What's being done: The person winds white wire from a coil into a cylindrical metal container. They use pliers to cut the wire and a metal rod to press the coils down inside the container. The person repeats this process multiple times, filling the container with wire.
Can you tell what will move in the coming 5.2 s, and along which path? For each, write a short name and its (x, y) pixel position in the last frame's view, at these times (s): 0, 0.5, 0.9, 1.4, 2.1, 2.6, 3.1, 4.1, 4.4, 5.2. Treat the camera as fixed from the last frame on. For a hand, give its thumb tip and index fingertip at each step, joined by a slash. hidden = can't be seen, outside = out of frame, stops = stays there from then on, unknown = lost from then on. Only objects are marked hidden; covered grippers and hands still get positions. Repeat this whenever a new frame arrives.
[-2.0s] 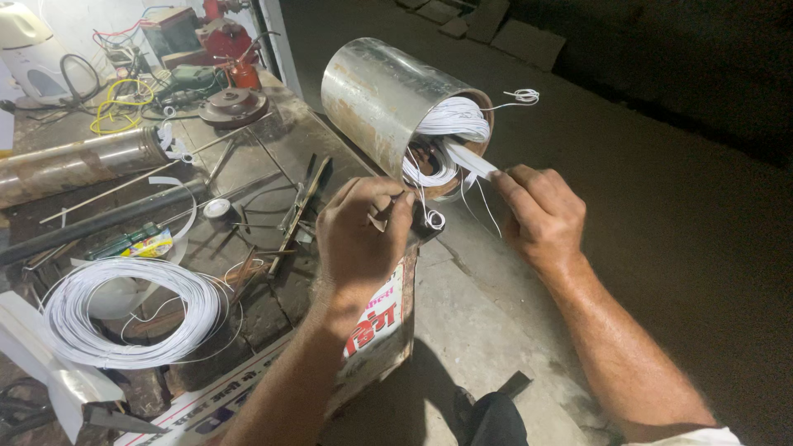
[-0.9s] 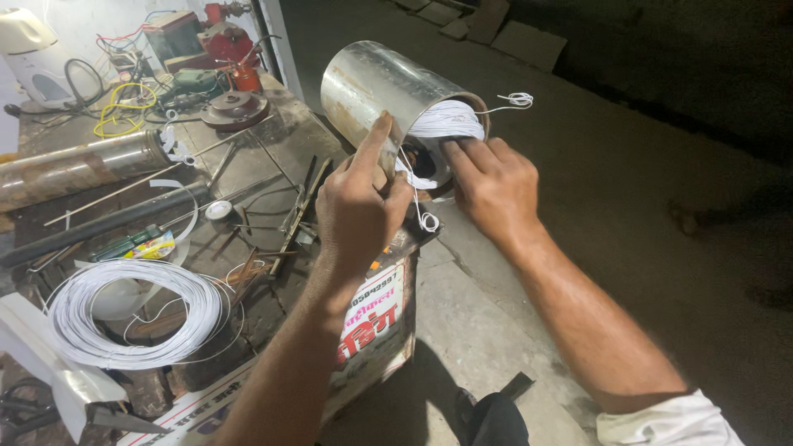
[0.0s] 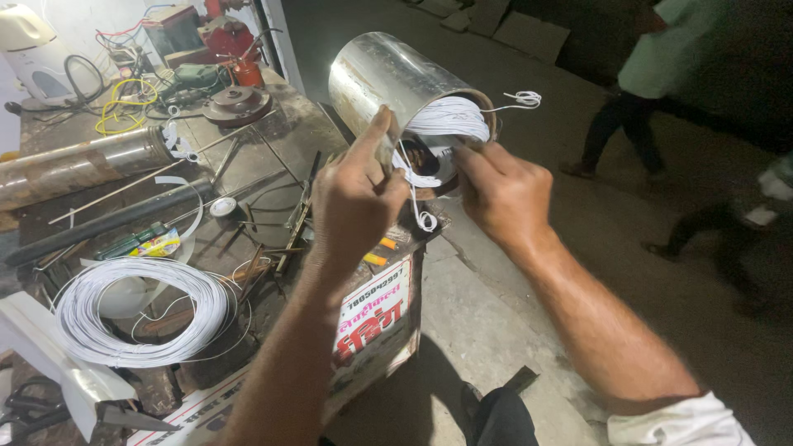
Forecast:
cylindrical metal motor housing: (410, 111) (405, 121) (388, 116) (389, 116) (389, 120) (389, 118) (389, 116) (398, 119) stops
white wire coil: hidden hidden (454, 195) (454, 195) (454, 195) (454, 195) (454, 195) (454, 195) (476, 156) (528, 79)
left hand: (396, 174)/(376, 110) (361, 185)/(344, 161) (393, 241)/(388, 216) (375, 245)/(374, 219) (417, 245)/(409, 231) (372, 232)/(390, 229) (362, 211)/(351, 201) (343, 207)/(318, 195) (375, 250)/(363, 233) (377, 299)/(375, 293)
right hand: (464, 166)/(460, 154) (423, 178)/(479, 106) (443, 140)/(435, 79) (429, 132)/(414, 69) (434, 132)/(412, 81) (427, 126)/(411, 76) (435, 127)/(407, 74) (536, 127)/(533, 123) (463, 209)/(457, 191) (514, 161)/(511, 154)

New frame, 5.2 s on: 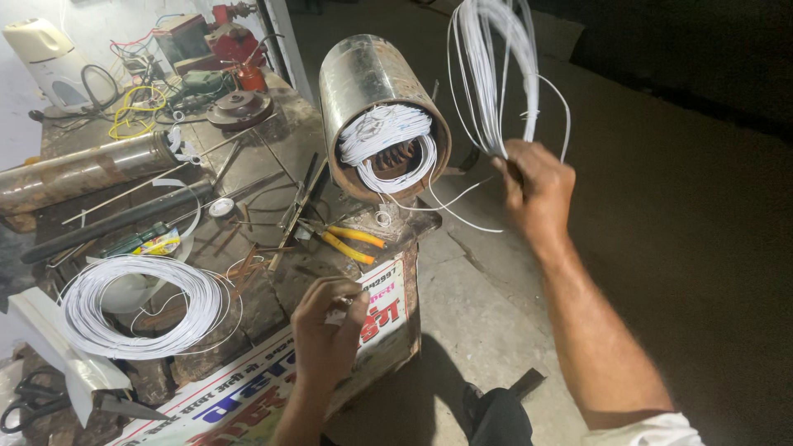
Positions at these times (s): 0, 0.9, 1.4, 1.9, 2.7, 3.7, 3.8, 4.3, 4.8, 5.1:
white wire coil: (496, 74) (415, 287) (384, 325) (438, 292) (446, 270) (353, 333) (351, 331) (320, 298) (336, 306) (347, 340)
left hand: (362, 295)/(360, 289) (385, 269)/(387, 227) (340, 330)/(350, 290) (355, 359)/(332, 259) (437, 308)/(355, 266) (328, 262)/(342, 234) (308, 255)/(328, 229) (273, 183)/(309, 177) (296, 216)/(325, 204) (373, 271)/(387, 274)
right hand: (499, 157)/(495, 150) (531, 356)/(545, 339) (453, 297)/(457, 257) (507, 263)/(500, 248) (524, 246)/(521, 227) (458, 276)/(443, 254) (476, 250)/(452, 234) (446, 286)/(430, 259) (454, 292)/(443, 261) (420, 292)/(406, 272)

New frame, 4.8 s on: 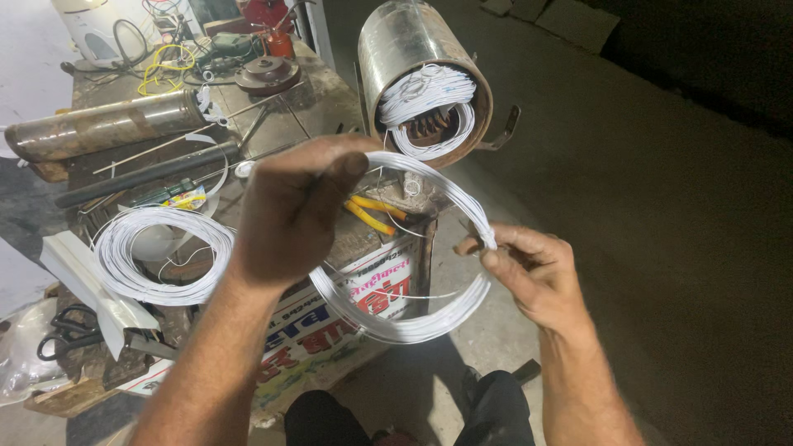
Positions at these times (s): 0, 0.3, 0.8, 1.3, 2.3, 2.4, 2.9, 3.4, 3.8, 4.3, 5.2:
white wire coil: (399, 245) (403, 284) (420, 294) (425, 294) (435, 259) (441, 256) (428, 263) (425, 270) (431, 265) (452, 303) (486, 284)
left hand: (355, 162)/(383, 154) (415, 230)/(426, 235) (415, 225)/(415, 181) (418, 223)/(418, 250) (445, 290)/(440, 163) (459, 292)/(459, 173) (458, 245)/(472, 185) (473, 267)/(465, 203) (453, 262)/(463, 237) (390, 189)/(428, 170) (438, 175)/(477, 172)
right hand: (487, 261)/(478, 230) (455, 256)/(443, 236) (428, 243)/(425, 214) (437, 233)/(429, 206) (475, 412)/(496, 233) (447, 390)/(491, 236) (438, 364)/(480, 240) (426, 364)/(490, 243) (443, 331)/(475, 266) (513, 243)/(539, 218) (472, 193)/(488, 186)

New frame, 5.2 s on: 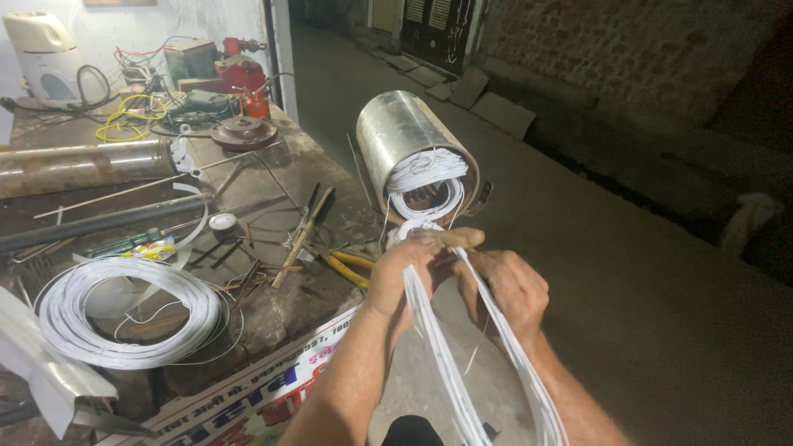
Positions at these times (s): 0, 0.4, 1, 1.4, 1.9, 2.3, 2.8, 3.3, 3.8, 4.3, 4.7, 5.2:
white wire coil: (473, 347) (486, 299) (473, 278) (492, 281) (503, 292) (519, 328) (533, 342) (545, 351) (530, 344) (482, 352) (476, 353) (445, 360)
left hand: (428, 247)/(460, 245) (395, 232)/(379, 211) (403, 190)/(414, 140) (411, 156)/(421, 144) (397, 205)/(401, 191) (402, 203)/(392, 203) (403, 201)/(395, 200) (434, 196)/(423, 198) (430, 238)/(438, 209) (444, 339)/(446, 270) (435, 298)/(419, 261) (410, 279)/(409, 261)
right hand: (459, 264)/(473, 259) (466, 218)/(470, 221) (454, 208)/(461, 208) (471, 210)/(472, 212) (475, 217)/(472, 222) (498, 248)/(495, 252) (512, 260)/(504, 263) (526, 265)/(515, 267) (514, 259)/(504, 259) (482, 266)/(479, 264) (474, 265)/(469, 263) (460, 258)/(470, 255)

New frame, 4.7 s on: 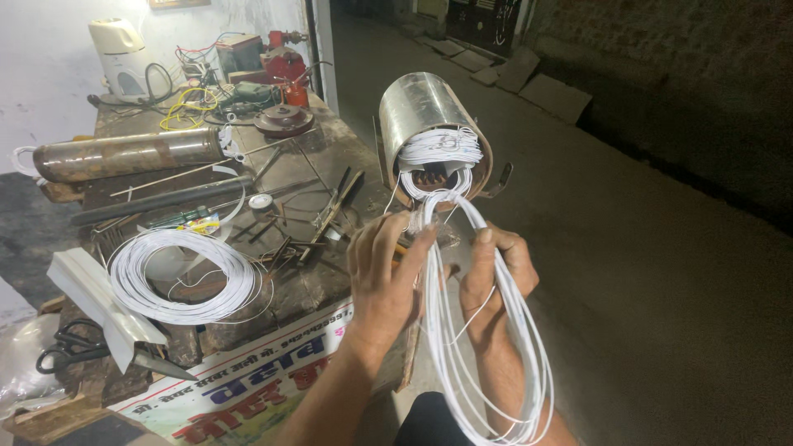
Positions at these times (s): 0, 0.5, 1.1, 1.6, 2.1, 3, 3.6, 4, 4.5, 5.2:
white wire coil: (483, 320) (453, 324) (448, 267) (452, 268) (452, 265) (473, 268) (500, 297) (506, 310) (494, 274) (488, 268)
left hand: (446, 266)/(430, 229) (422, 247)/(422, 230) (419, 193)/(407, 194) (415, 198)/(412, 194) (416, 191)/(414, 187) (433, 185)/(428, 164) (430, 199)/(417, 185) (433, 192)/(429, 177) (410, 208)/(407, 194) (411, 184)/(394, 194)
right hand: (485, 234)/(482, 234) (473, 229)/(482, 225) (461, 190)/(471, 182) (466, 194)/(481, 190) (471, 191)/(483, 193) (480, 192)/(490, 198) (499, 206)/(501, 211) (503, 217)/(506, 220) (487, 186)/(486, 192) (479, 185)/(475, 196)

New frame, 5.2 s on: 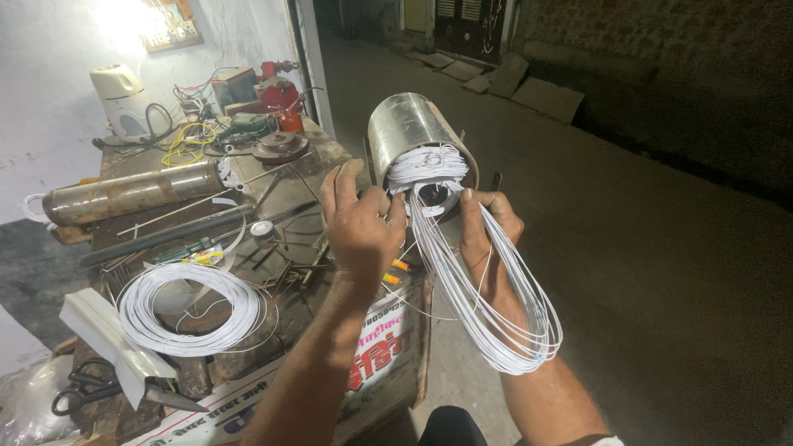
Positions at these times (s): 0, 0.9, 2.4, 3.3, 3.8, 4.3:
white wire coil: (483, 275) (460, 269) (456, 252) (449, 252) stops
left hand: (401, 199)/(385, 210) (393, 213)/(392, 185) (404, 207)/(399, 207) (400, 209)/(395, 212) (399, 215)/(396, 212) (399, 206)/(395, 210)
right hand: (467, 196)/(465, 206) (461, 193)/(459, 198) (464, 199)/(467, 185) (467, 205)/(471, 193) stops

